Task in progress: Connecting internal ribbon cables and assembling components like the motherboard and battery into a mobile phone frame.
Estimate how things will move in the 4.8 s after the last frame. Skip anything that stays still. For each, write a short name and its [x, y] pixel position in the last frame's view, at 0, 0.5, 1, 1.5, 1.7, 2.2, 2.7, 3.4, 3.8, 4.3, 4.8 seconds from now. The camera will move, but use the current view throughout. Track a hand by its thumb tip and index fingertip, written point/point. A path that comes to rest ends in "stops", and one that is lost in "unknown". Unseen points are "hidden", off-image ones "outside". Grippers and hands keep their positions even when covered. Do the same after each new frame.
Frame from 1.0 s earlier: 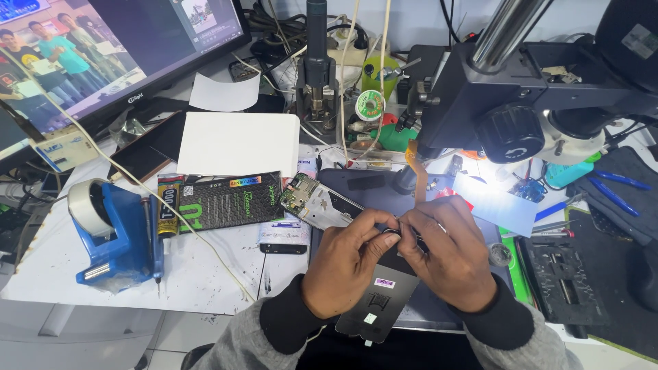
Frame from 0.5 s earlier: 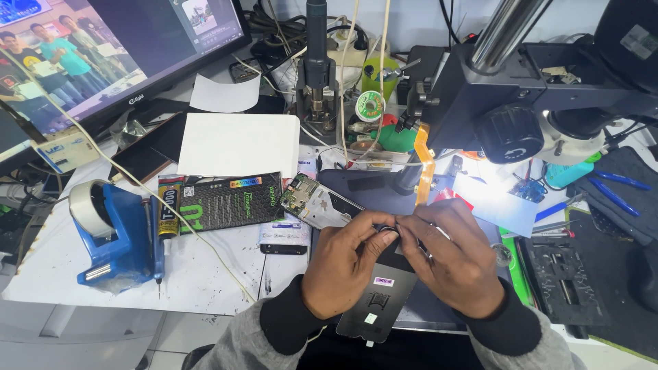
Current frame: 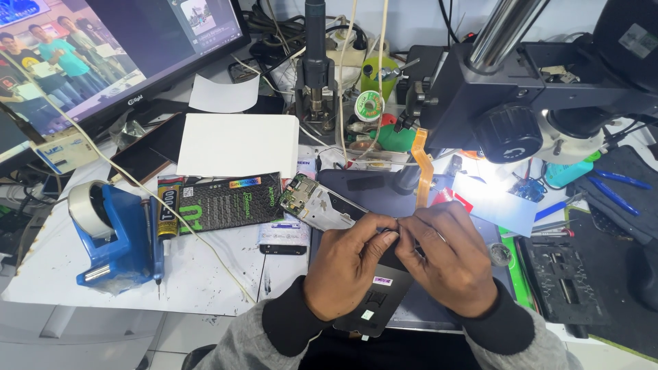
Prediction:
phone display panel with ribbon cable: [381, 282] [381, 282] [377, 269] [381, 266] [383, 265] [381, 257] stops
left hand: [390, 235]/[399, 230] [388, 229]/[389, 220] [362, 207]/[369, 203] [391, 237]/[397, 229] [387, 231]/[378, 238] [379, 224]/[371, 236] [380, 223]/[388, 213] [380, 224]/[384, 224] [380, 224]/[386, 221] [378, 223]/[388, 216] [377, 221]/[371, 234]
right hand: [399, 226]/[406, 223] [426, 217]/[428, 215] [435, 203]/[434, 190] [414, 225]/[416, 184] [419, 223]/[414, 211] [405, 225]/[396, 217] [401, 222]/[393, 215] [403, 221]/[393, 215] [401, 222]/[392, 212] [402, 222]/[392, 214] [443, 227]/[422, 198]

